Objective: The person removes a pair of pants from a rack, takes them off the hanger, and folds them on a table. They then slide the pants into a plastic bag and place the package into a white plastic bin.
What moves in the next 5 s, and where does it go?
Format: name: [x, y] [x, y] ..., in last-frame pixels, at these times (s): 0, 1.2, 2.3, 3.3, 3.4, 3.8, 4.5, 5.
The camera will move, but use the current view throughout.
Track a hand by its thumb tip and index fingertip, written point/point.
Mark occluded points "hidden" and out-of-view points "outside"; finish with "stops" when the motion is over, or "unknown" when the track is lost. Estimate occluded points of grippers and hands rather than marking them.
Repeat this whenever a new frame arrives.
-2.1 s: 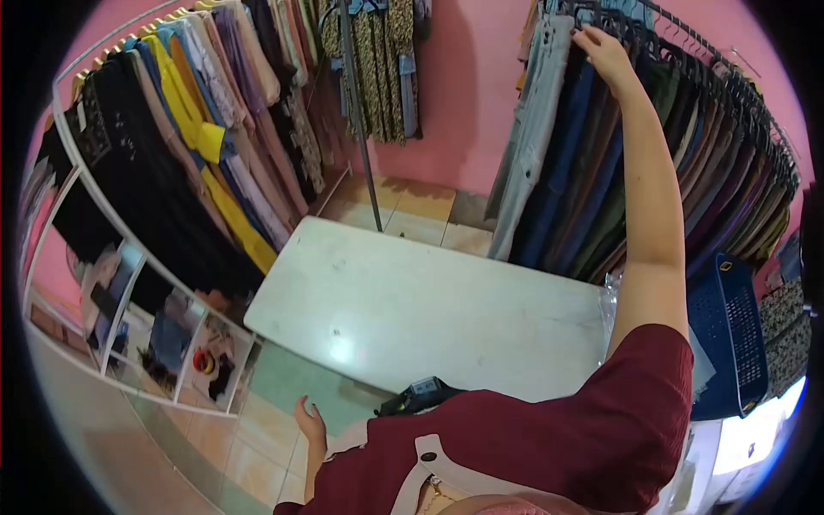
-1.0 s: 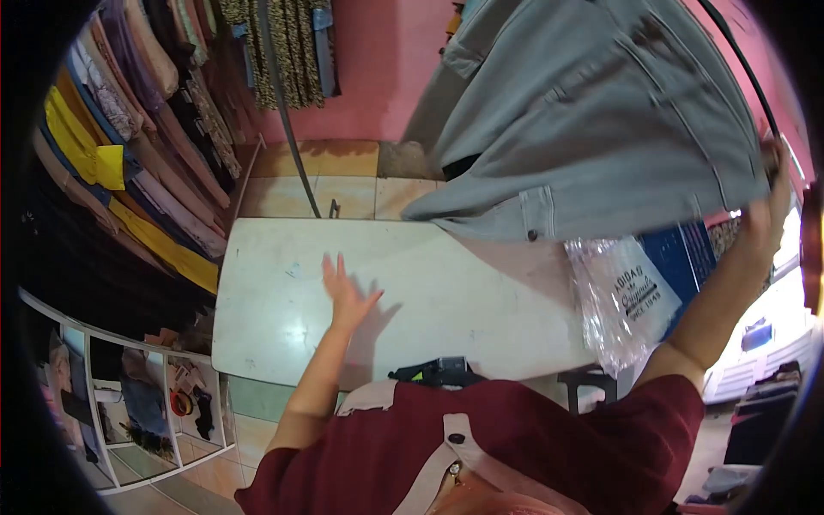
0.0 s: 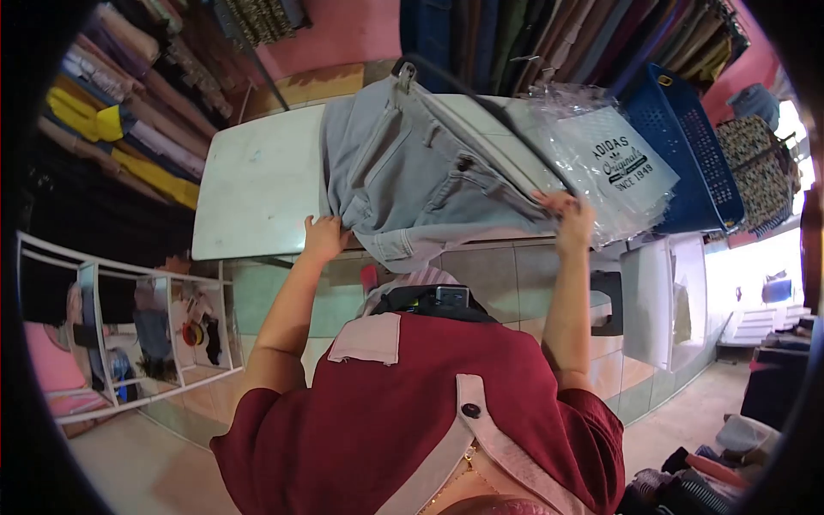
light grey cargo pants: [412, 174] [349, 185] [359, 163] [363, 175] [363, 176] [361, 179] [334, 143] [250, 113]
black clothes hanger: [498, 115] [382, 163] hidden hidden hidden hidden hidden hidden
left hand: [351, 233]/[339, 227] [313, 177]/[311, 174] [303, 194]/[307, 181] unknown
right hand: [566, 194]/[552, 204] [459, 189]/[466, 182] unknown

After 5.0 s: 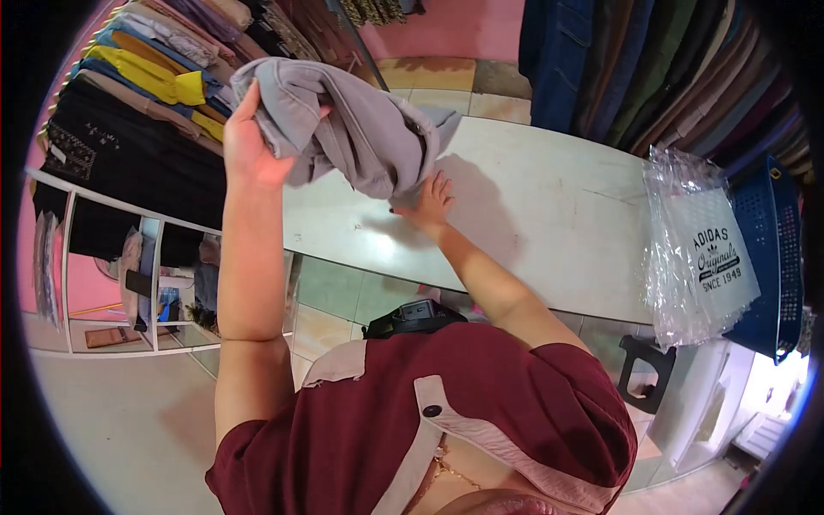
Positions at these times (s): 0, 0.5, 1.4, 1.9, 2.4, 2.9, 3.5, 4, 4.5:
light grey cargo pants: [348, 126] [263, 77] [383, 197] [384, 196] [395, 186] [413, 190] [415, 191] [421, 202] [452, 198]
left hand: [254, 83]/[288, 64] [109, 122]/[125, 71] [286, 223]/[289, 218] [286, 210]/[285, 193] [367, 187]/[380, 180] [396, 187]/[416, 175] [384, 201]/[386, 198] [357, 179]/[370, 169] [346, 183]/[361, 174]
right hand: [396, 209]/[436, 166] [388, 145]/[430, 116] [520, 218]/[536, 176] [556, 233]/[567, 238] [561, 150]/[562, 144] [539, 223]/[534, 204] [562, 223]/[566, 201] [582, 276]/[582, 264] [618, 251]/[628, 239]

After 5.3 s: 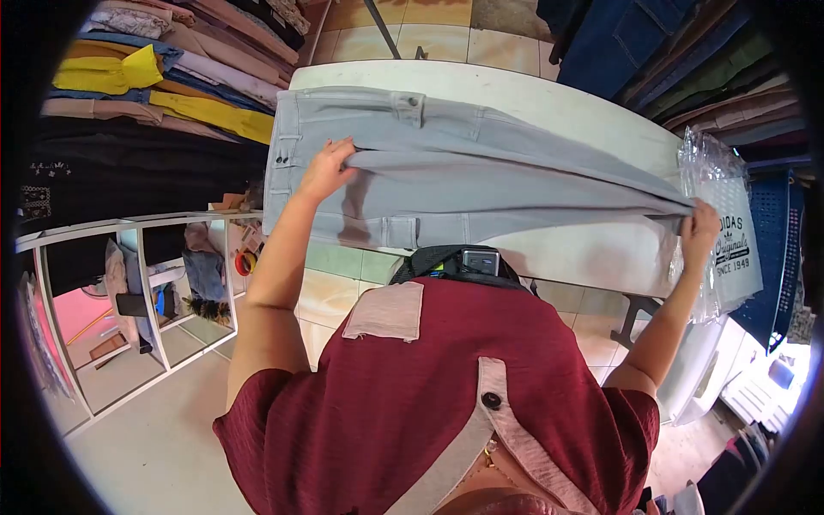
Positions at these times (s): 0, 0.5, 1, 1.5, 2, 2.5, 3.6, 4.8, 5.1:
light grey cargo pants: [451, 174] [397, 30] [447, 172] [438, 169] [424, 186] [425, 185] [478, 181] [507, 176] [479, 184]
left hand: [350, 164]/[356, 149] [204, 87]/[208, 66] [314, 188]/[309, 173] [292, 132]/[281, 128] [289, 185]/[283, 171] [277, 155]/[265, 143] [394, 124]/[392, 105] [456, 179]/[458, 148] [379, 203]/[376, 176]
right hand: [689, 215]/[690, 202] [751, 167]/[754, 147] [603, 226]/[609, 209] unknown

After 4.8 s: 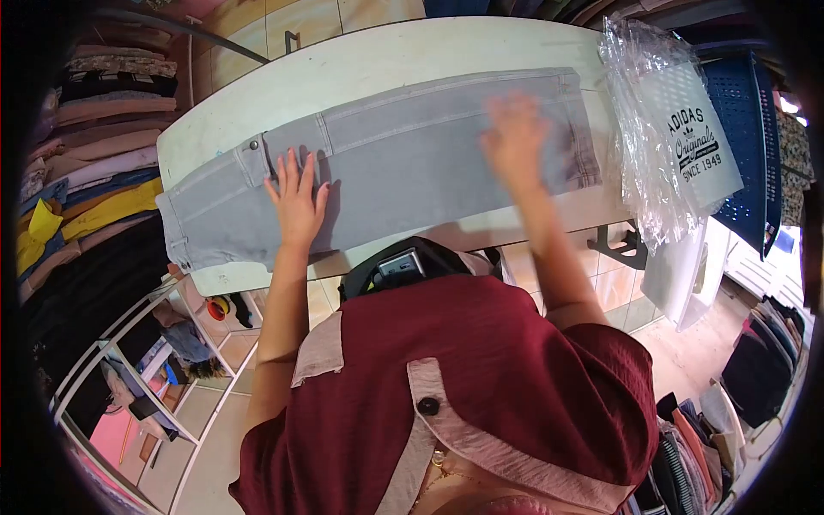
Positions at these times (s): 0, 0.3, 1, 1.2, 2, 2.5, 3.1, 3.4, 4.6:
light grey cargo pants: [373, 161] [349, 181] [312, 200] [309, 203] [339, 184] [347, 161] [355, 155] [360, 155] [351, 160]
left hand: [323, 186]/[309, 154] [268, 239]/[253, 216] [273, 261]/[268, 256] [273, 266]/[270, 259] [266, 257]/[263, 244] [248, 220]/[244, 210] [283, 234]/[275, 206] [293, 233]/[280, 203] [299, 231]/[286, 203]
right hand: [483, 139]/[491, 105] [512, 166]/[518, 139] [440, 224]/[435, 207] [439, 224]/[436, 206] [562, 180]/[557, 167] [583, 150]/[586, 134] [547, 138]/[555, 118] [400, 219]/[386, 191] [557, 131]/[575, 120]

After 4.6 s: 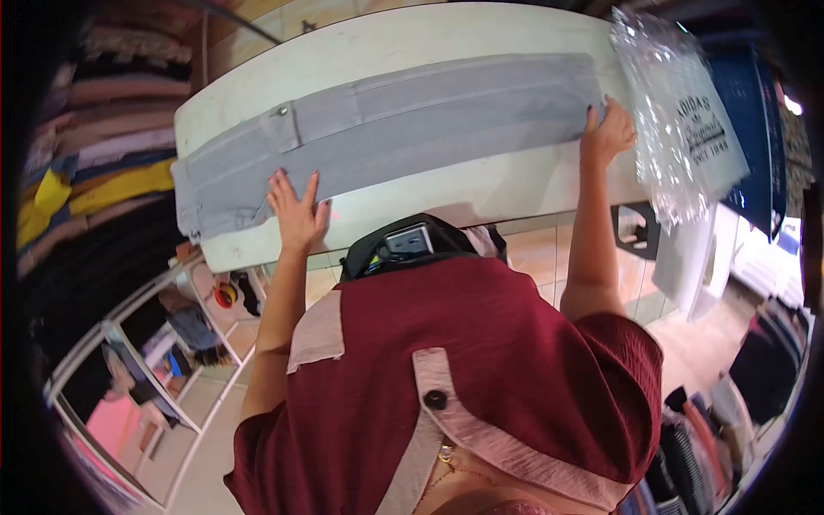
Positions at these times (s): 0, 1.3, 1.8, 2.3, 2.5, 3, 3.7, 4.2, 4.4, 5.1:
light grey cargo pants: [380, 129] [330, 150] [366, 134] [370, 132] [362, 136] [306, 152] [293, 156] [293, 159] [294, 155] [282, 161]
left hand: [321, 201]/[310, 172] [298, 210]/[291, 195] [327, 210]/[321, 183] [331, 204]/[332, 178] [338, 201]/[335, 175] [272, 179]/[303, 160] [288, 184]/[278, 171] [304, 172]/[277, 147] [316, 160]/[288, 134] [269, 181]/[253, 162]
right hand: [575, 110]/[592, 100] [352, 199]/[327, 180] [565, 145]/[576, 137] [567, 120]/[572, 128] [572, 113]/[580, 109] [370, 186]/[355, 174] [451, 155]/[427, 128] [443, 157]/[422, 131] [421, 145]/[424, 109] [349, 139]/[342, 97]

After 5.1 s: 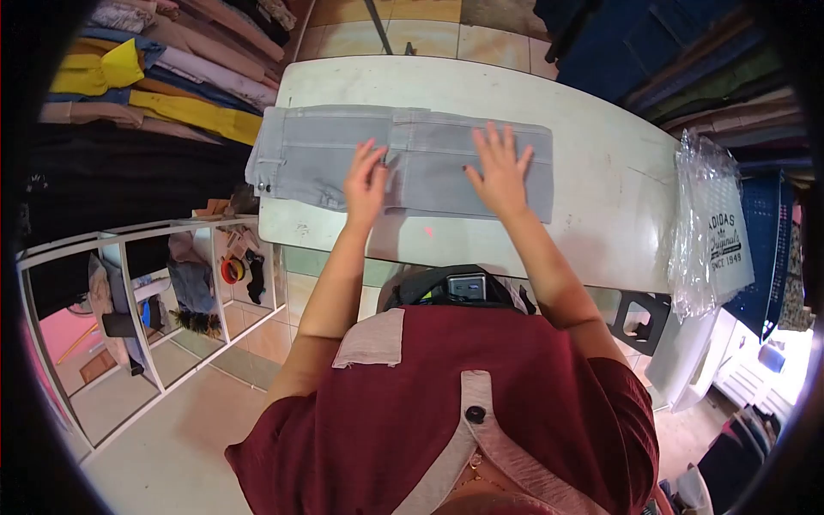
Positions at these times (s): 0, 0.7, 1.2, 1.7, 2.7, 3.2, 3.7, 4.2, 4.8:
light grey cargo pants: [406, 161] [398, 156] [461, 162] [479, 167] [405, 152] [413, 163] [440, 166] [505, 191] [450, 174]
left hand: [382, 174]/[376, 148] [309, 150]/[297, 139] [407, 210]/[385, 171] [401, 201]/[413, 171] [306, 166]/[304, 161] [407, 199]/[396, 190] [434, 217]/[446, 200] [463, 226]/[482, 215] [458, 191]/[459, 177]
right hand: [472, 169]/[484, 131] [403, 202]/[393, 174] [527, 163]/[512, 155] [532, 200]/[538, 189] [500, 196]/[514, 169] [426, 219]/[427, 179] [571, 170]/[567, 161] [667, 251]/[664, 239] [513, 234]/[542, 198]

